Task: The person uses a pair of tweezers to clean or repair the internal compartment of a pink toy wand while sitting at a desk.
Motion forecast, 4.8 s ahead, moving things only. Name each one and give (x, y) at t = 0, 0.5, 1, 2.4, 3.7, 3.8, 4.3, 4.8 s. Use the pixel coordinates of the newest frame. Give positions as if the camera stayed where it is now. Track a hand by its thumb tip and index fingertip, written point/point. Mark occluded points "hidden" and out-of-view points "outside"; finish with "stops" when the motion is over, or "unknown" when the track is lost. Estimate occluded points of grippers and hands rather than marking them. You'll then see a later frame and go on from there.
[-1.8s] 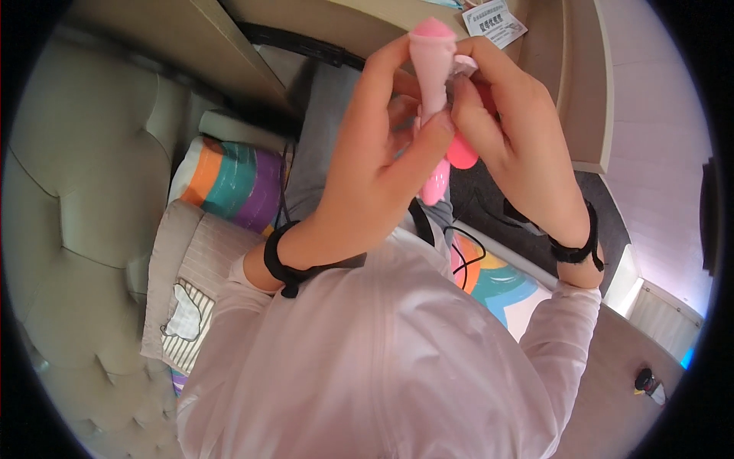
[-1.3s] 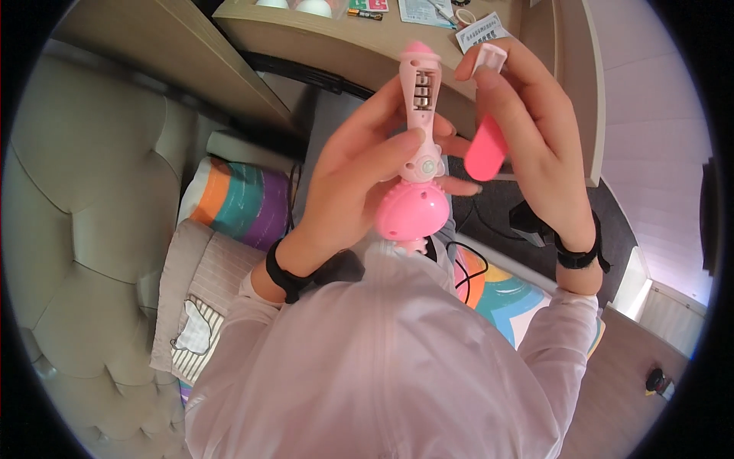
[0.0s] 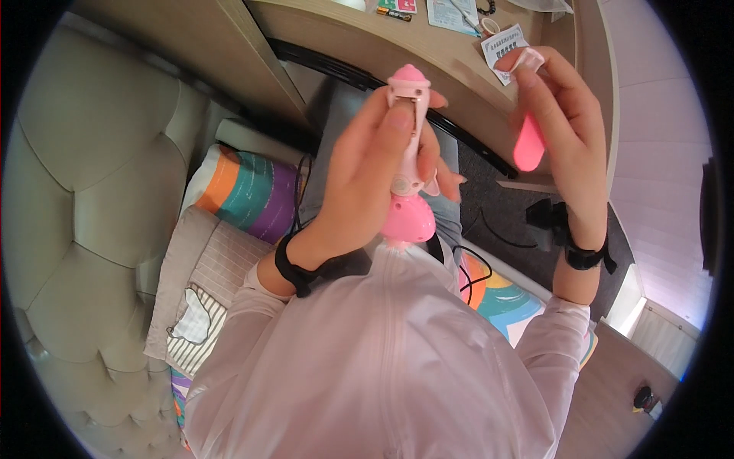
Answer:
pink toy wand: (408, 170) (395, 167) (390, 176) (388, 153) (427, 153) (426, 173) (435, 168) (444, 139)
small pale pink battery cover: (528, 61) (541, 43) (525, 36) (434, 51) (434, 51) (434, 51) hidden hidden
pink-handled tool: (530, 138) (537, 124) (522, 108) (529, 101) hidden hidden hidden hidden
left hand: (401, 104)/(442, 101) (388, 100)/(433, 93) (387, 112)/(422, 104) (384, 112)/(411, 68) (452, 215)/(488, 211) (441, 223)/(481, 227) (443, 222)/(475, 216) (423, 186)/(426, 155)
right hand: (526, 77)/(503, 72) (537, 50)/(515, 37) (521, 44)/(507, 30) (539, 64)/(538, 54) (451, 175)/(432, 165) (436, 173)/(420, 164) (435, 171)/(417, 150) (447, 150)/(425, 116)

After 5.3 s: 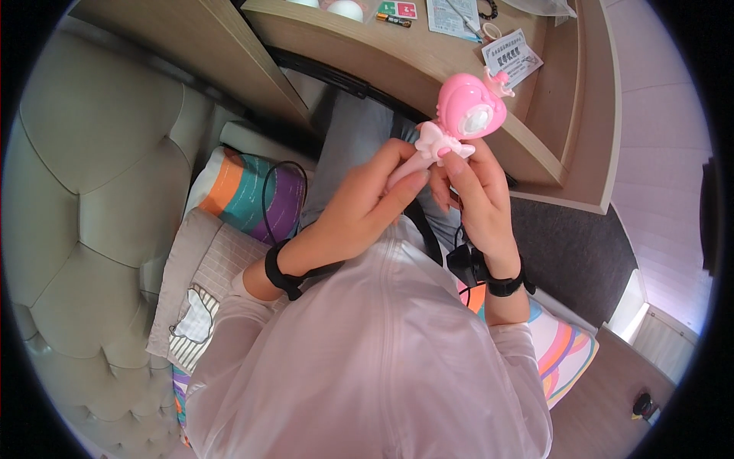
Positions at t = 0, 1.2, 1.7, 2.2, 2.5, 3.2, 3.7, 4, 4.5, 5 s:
pink toy wand: (439, 143) (467, 164) (467, 170) (463, 176) (467, 173) (469, 175) (463, 172) (467, 171) (474, 169) (484, 161)
left hand: (417, 181)/(416, 172) (417, 178)/(429, 155) (412, 168)/(426, 166) (416, 172)/(429, 178) (411, 167)/(434, 180) (424, 175)/(440, 179) (416, 164)/(416, 180) (420, 173)/(434, 184) (432, 181)/(438, 185) (438, 174)/(450, 180)
right hand: (445, 166)/(431, 130) (486, 174)/(471, 129) (472, 182)/(470, 142) (469, 183)/(471, 143) (476, 181)/(479, 141) (476, 178)/(479, 142) (471, 179)/(471, 142) (475, 173)/(472, 139) (484, 170)/(477, 136) (511, 157)/(473, 127)

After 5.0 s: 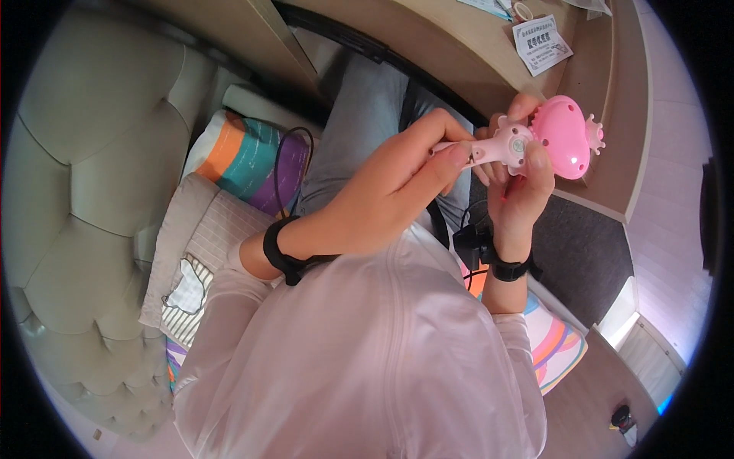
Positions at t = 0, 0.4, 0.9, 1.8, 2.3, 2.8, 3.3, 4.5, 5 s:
pink toy wand: (509, 147) (514, 142) (522, 146) (497, 146) (485, 132) (465, 128) (460, 123) (485, 170) (467, 199)
left hand: (459, 155)/(470, 162) (464, 147)/(473, 159) (460, 152)/(490, 152) (447, 147)/(463, 159) (438, 135)/(457, 205) (424, 133)/(426, 202) (414, 125)/(420, 198) (452, 180)/(464, 202) (449, 227)/(462, 229)
right hand: (539, 147)/(499, 109) (543, 148)/(509, 107) (559, 148)/(522, 106) (506, 153)/(499, 112) (478, 155)/(467, 103) (460, 147)/(444, 108) (467, 141)/(449, 98) (477, 182)/(466, 156) (457, 207)/(454, 184)

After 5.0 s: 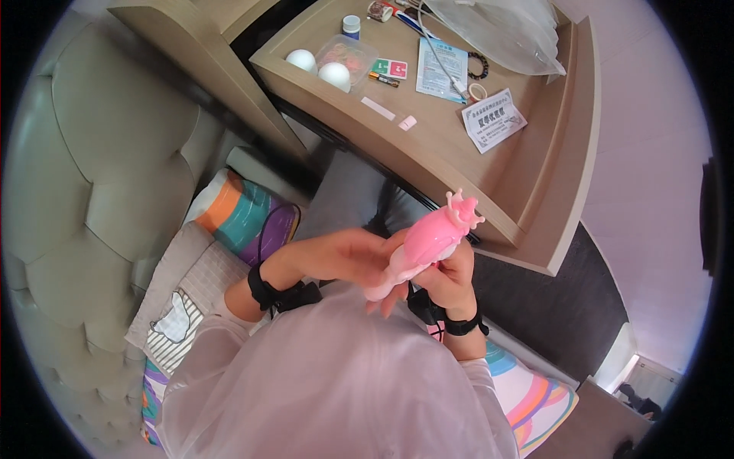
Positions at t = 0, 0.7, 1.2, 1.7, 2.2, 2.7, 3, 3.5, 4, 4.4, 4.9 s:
pink toy wand: (407, 262) (340, 160) (288, 126) (322, 151) (352, 158) (369, 159) (376, 153) (407, 176) (431, 189) (457, 206) (433, 220)
pink-handled tool: hidden hidden (394, 215) (409, 231) (419, 231) (428, 232) (433, 233) (443, 226) (452, 220) hidden hidden
left hand: (385, 283)/(404, 287) (350, 198)/(365, 187) (292, 165)/(334, 132) (309, 198)/(379, 171) (332, 231)/(402, 183) (394, 202)/(412, 172) (393, 197)/(408, 175) (413, 224)/(434, 180) (413, 248)/(428, 179) (399, 212)/(407, 174) (378, 197)/(381, 176)
right hand: (401, 269)/(397, 249) (548, 189)/(538, 198) (358, 203)/(372, 187) (363, 225)/(396, 182) (395, 200)/(404, 190) (412, 202)/(414, 193) (406, 219)/(409, 199) (423, 217)/(425, 201) (417, 209)/(414, 185) (457, 197)/(453, 186) (412, 222)/(419, 212)

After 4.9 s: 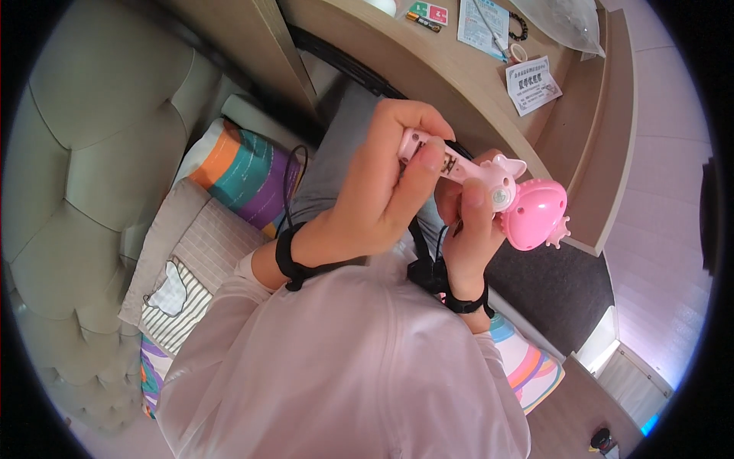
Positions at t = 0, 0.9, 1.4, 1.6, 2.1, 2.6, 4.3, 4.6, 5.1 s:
pink toy wand: (489, 186) (498, 201) (507, 196) (491, 201) (424, 66) (540, 112) (346, 59) (366, 51) (433, 93)
wooden drawer: (494, 31) (494, 31) (494, 31) (494, 31) (494, 25) (470, 3) (477, 38) (483, 44) (497, 33)
left hand: (434, 154)/(435, 130) (448, 184)/(441, 153) (440, 178)/(453, 160) (432, 188)/(450, 171) (372, 62)/(407, 71) (526, 123)/(524, 122) (369, 107)/(388, 106) (381, 98)/(405, 111) (435, 133)/(450, 141)
right hand: (462, 185)/(466, 174) (481, 204)/(473, 191) (486, 194)/(482, 179) (467, 243)/(484, 217) (565, 221)/(573, 194) (473, 167)/(510, 143) (555, 253)/(586, 231) (553, 264)/(586, 248) (478, 290)/(507, 296)

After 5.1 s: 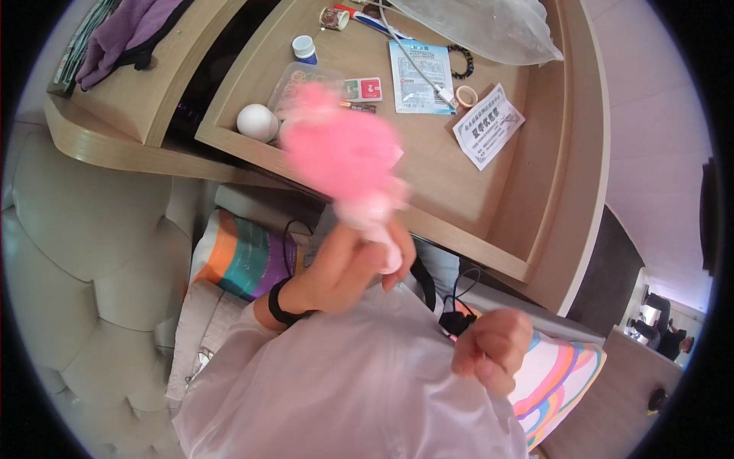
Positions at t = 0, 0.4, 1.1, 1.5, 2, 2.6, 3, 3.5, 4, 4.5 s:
pink toy wand: (365, 201) (474, 315) (464, 292) (472, 247) (473, 254) (472, 254) (470, 248) stops
left hand: (370, 250)/(395, 240) (423, 334)/(458, 313) (415, 304)/(442, 280) (398, 249)/(415, 234) (402, 254)/(419, 244) (411, 263)/(420, 241) (406, 258)/(418, 240) (407, 258)/(422, 240) (408, 252)/(411, 242) (410, 258)/(416, 238)
right hand: (452, 357)/(481, 357) (403, 343)/(429, 276) (453, 327)/(468, 248) (507, 262)/(492, 188) (518, 265)/(492, 185) (496, 255)/(477, 191) (523, 256)/(478, 180) (527, 259)/(480, 179) (522, 251)/(475, 178) (523, 247)/(478, 176)

